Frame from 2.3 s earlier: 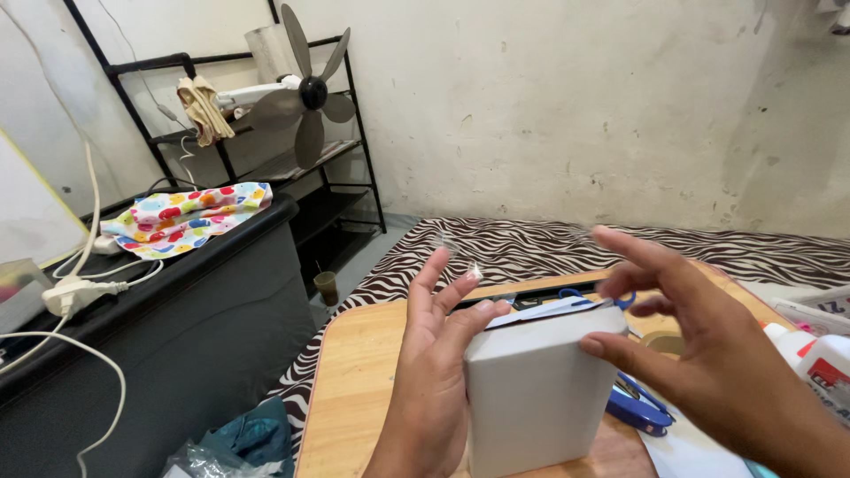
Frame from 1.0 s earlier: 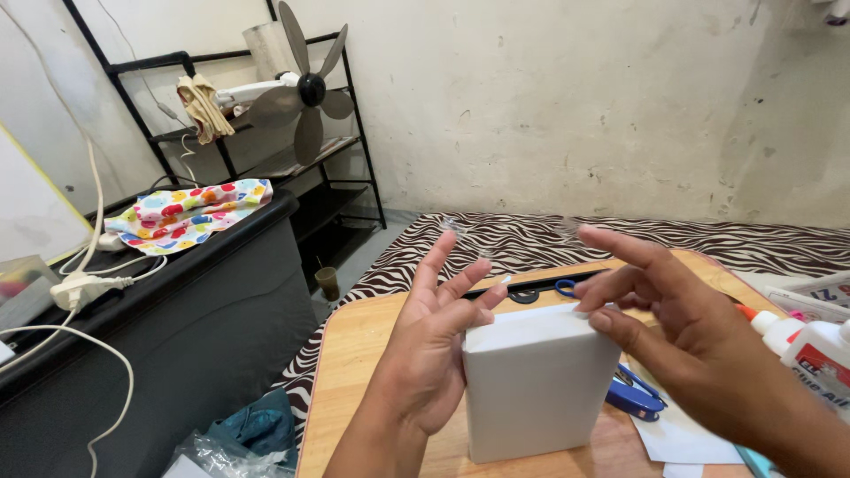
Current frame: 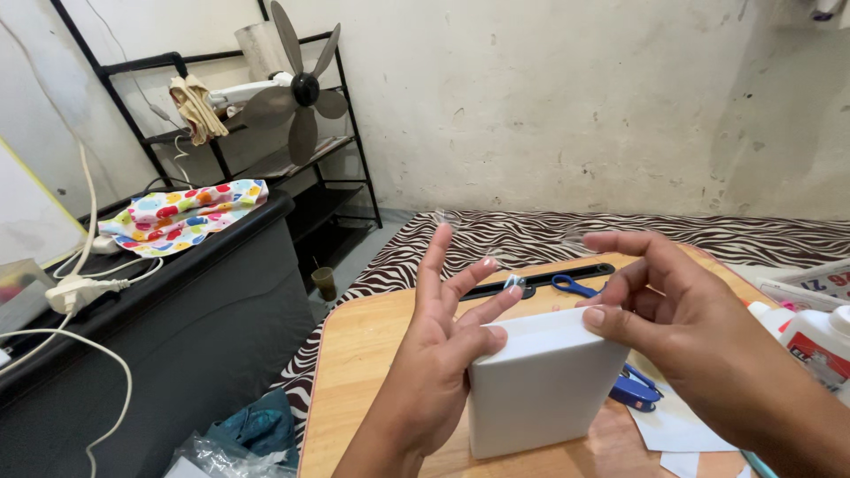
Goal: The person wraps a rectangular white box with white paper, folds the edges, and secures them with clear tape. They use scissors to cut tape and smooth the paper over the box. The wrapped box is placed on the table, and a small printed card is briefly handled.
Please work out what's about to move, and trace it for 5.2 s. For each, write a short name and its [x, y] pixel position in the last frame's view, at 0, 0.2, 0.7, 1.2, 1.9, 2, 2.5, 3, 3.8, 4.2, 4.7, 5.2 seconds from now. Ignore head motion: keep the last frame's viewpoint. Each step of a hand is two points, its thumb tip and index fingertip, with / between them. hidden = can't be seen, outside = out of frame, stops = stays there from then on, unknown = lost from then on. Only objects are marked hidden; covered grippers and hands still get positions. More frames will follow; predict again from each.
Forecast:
piece of clear tape: [574, 240] [584, 238] [570, 265] [528, 316] [528, 328] [528, 328] [523, 322] [519, 328] [528, 326] [525, 326] hidden hidden
piece of clear tape: [445, 218] [441, 217] [442, 218] [442, 218] [442, 218] [443, 217] [444, 218] [446, 219] [455, 228] [455, 228] [454, 228] [467, 223]
left hand: [495, 339]/[442, 224] [495, 339]/[437, 231] [492, 338]/[437, 231] [498, 333]/[439, 229] [495, 330]/[441, 229] [495, 330]/[444, 230] [495, 330]/[443, 230] [494, 326]/[446, 230] [514, 323]/[453, 234] [520, 324]/[452, 232] [513, 328]/[452, 231] [512, 332]/[467, 231]
right hand: [591, 315]/[598, 257] [601, 312]/[609, 254] [601, 268]/[594, 269] [552, 315]/[553, 316] [559, 321]/[550, 329] [557, 321]/[548, 328] [540, 322]/[543, 324] [535, 330]/[549, 331] [539, 322]/[549, 337] [526, 327]/[550, 314] [534, 313]/[552, 281] [572, 323]/[548, 285]

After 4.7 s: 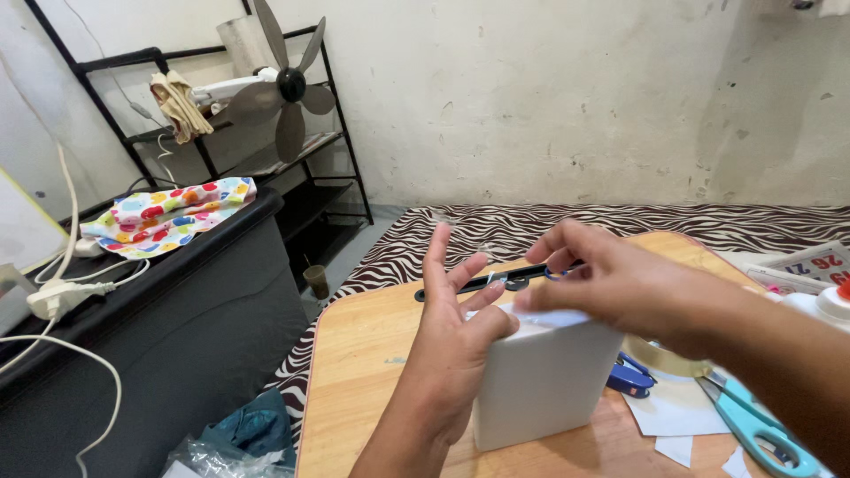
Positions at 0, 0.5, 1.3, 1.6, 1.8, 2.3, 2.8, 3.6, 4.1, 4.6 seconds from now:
white paper-wrapped box: [545, 377] [543, 372] [565, 366] [565, 365] [566, 368] [573, 369] [569, 371] [566, 372] [563, 374] [563, 380]
piece of clear tape: [497, 279] [503, 281] [547, 250] [547, 250] [549, 244] [606, 207] [600, 243] [610, 285] [607, 295] [600, 299]
left hand: [505, 317]/[442, 222] [504, 321]/[457, 223] [514, 294]/[500, 162] [537, 299]/[480, 160] [541, 303]/[489, 165] [546, 311]/[487, 179] [595, 315]/[534, 167] [583, 319]/[516, 189] stops
right hand: [525, 302]/[542, 269] [563, 309]/[538, 274] [545, 240]/[551, 257] [583, 213]/[585, 229] [556, 239]/[547, 230] [630, 202]/[637, 211] [616, 291]/[617, 253] [630, 289]/[643, 295] [620, 296]/[639, 298] [610, 304]/[634, 299]

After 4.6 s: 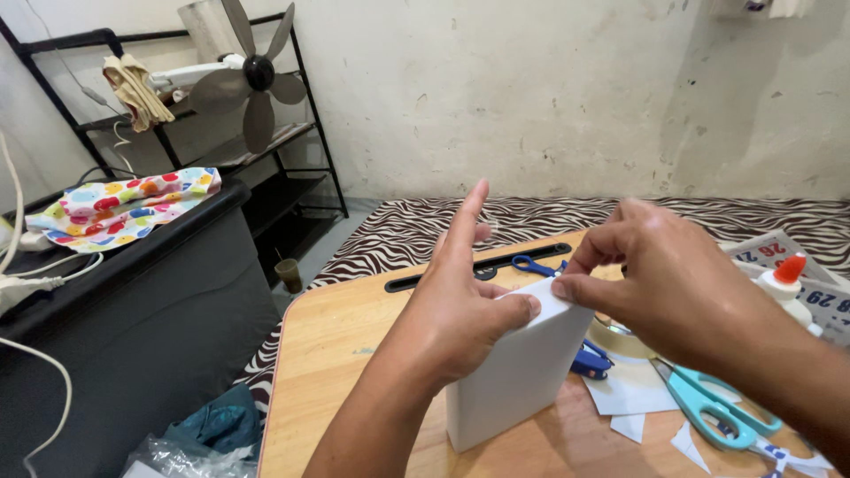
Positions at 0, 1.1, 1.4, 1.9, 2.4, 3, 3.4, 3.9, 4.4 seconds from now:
white paper-wrapped box: [518, 365] [521, 361] [522, 365] [511, 348] [424, 350] [426, 380] [428, 384] [429, 395] [430, 387]
piece of clear tape: [555, 287] [580, 277] hidden hidden hidden hidden hidden hidden hidden
left hand: [534, 305]/[474, 182] [539, 310]/[485, 184] [532, 309]/[484, 190] [516, 317]/[486, 178] [351, 310]/[283, 283] [347, 316]/[317, 258] [361, 331]/[347, 269] [434, 297]/[422, 229] [469, 319]/[451, 248]
right hand: [563, 291]/[587, 287] [582, 274]/[597, 289] [559, 284]/[575, 290] [578, 229]/[550, 247] [461, 437]/[481, 305] [519, 410]/[531, 354] [508, 428]/[526, 359] [506, 409]/[520, 361] [505, 389]/[511, 356]

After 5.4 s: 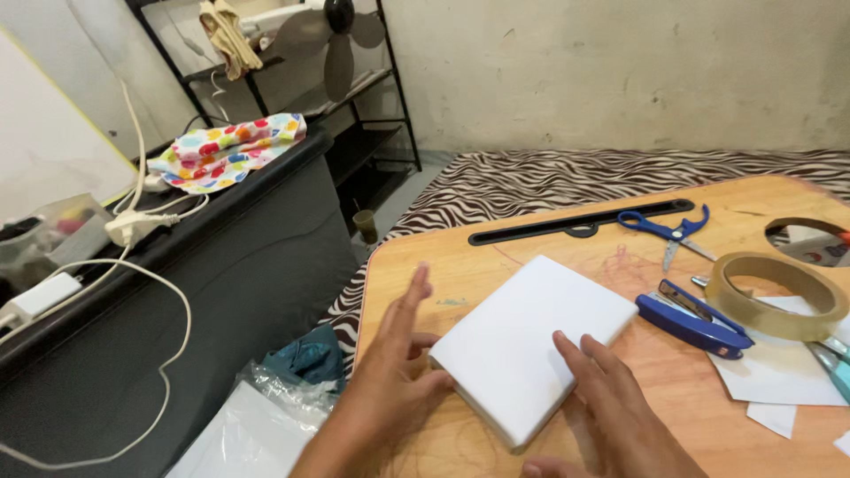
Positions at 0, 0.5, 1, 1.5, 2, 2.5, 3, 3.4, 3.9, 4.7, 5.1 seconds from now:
white paper-wrapped box: [531, 345] [576, 291] [573, 294] [582, 285] [583, 289] [611, 283] [617, 280] [617, 278] [618, 283] [597, 301] [591, 301]
piece of clear tape: hidden hidden [608, 116] [638, 150] [624, 162] [639, 201] [633, 206] [634, 209] [632, 221] hidden hidden
left hand: [456, 373]/[420, 257] [521, 275]/[428, 140] [624, 247]/[538, 68] [609, 230]/[553, 53] [623, 266]/[589, 54] [620, 262]/[618, 65] [624, 259]/[620, 110] [626, 252]/[620, 171] [639, 249]/[624, 98] [615, 209]/[565, 113] [616, 213]/[563, 113]
right hand: [536, 460]/[567, 343] [637, 329]/[660, 219] [626, 277]/[616, 246] [672, 164]/[653, 165] [658, 157]/[669, 173] [655, 197]/[671, 218] [646, 196]/[657, 216] [643, 198]/[664, 222] [626, 207]/[670, 231] [645, 225]/[614, 242] [640, 225]/[612, 246]

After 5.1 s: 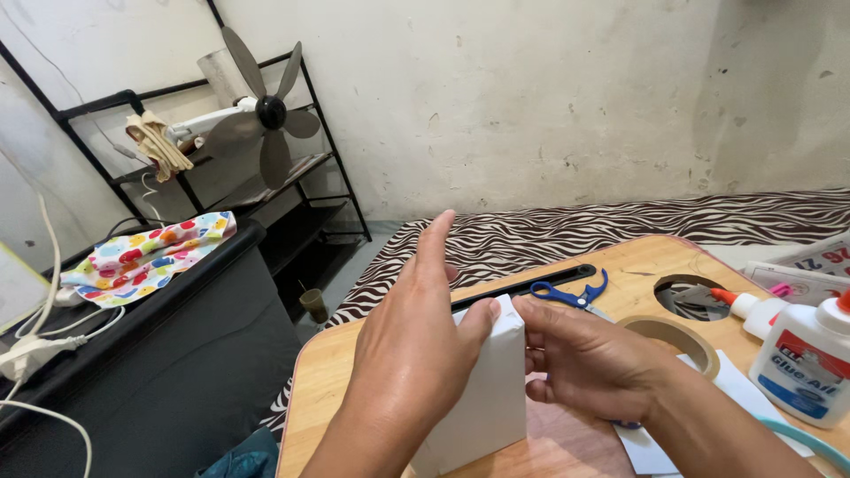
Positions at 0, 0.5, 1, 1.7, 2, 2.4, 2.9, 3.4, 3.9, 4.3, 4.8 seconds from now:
white paper-wrapped box: [489, 389] [465, 388] [453, 385] [440, 388] [443, 388] [443, 385] [451, 397] [459, 399] [463, 404] [466, 405] [470, 401]
piece of clear tape: hidden hidden [350, 250] [382, 236] [391, 237] [458, 206] [468, 301] [445, 340] [447, 348] [444, 349] hidden
left hand: [492, 306]/[437, 216] [402, 252]/[381, 199] [405, 371]/[349, 261] [415, 370]/[376, 247] [415, 370]/[382, 251] [414, 362]/[353, 253] [436, 389]/[408, 312] [443, 405]/[414, 324] [444, 406]/[417, 328] [443, 404]/[412, 327] [446, 409]/[438, 352]
right hand: [529, 304]/[511, 325] [518, 338]/[504, 299] [523, 324]/[512, 302] [425, 243]/[425, 232] [410, 240]/[416, 247] [472, 185]/[477, 193] [476, 304]/[495, 304] [450, 348]/[474, 338] [453, 349]/[476, 343] [443, 353]/[465, 340] [452, 359]/[503, 303]

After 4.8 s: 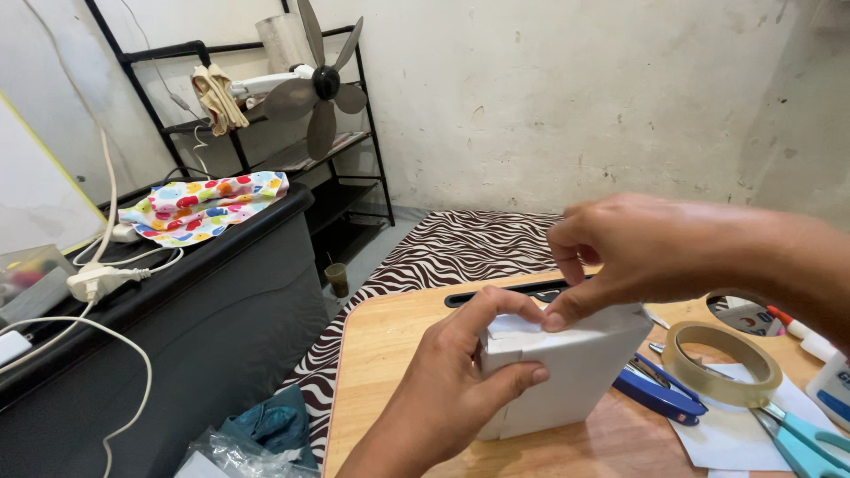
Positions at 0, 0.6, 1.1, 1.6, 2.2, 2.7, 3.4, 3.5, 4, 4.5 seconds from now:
white paper-wrapped box: [563, 372] [552, 359] [498, 353] [536, 402] [540, 396] [506, 399] [515, 432] [515, 429] [513, 412] [513, 406]
left hand: [545, 374]/[538, 321] [534, 353]/[523, 324] [598, 411]/[604, 399] [412, 380]/[400, 350] [440, 415]/[421, 384] [388, 405]/[389, 402] outside/[470, 400] outside/[505, 399] [437, 470]/[467, 420] [448, 471]/[442, 363]
right hand: [546, 332]/[598, 287] [565, 239]/[585, 231] [600, 326]/[582, 315] [620, 373]/[621, 340] [609, 373]/[597, 368] [585, 373]/[567, 378] [546, 459]/[552, 381] outside/[516, 420] outside/[555, 433] outside/[565, 434]

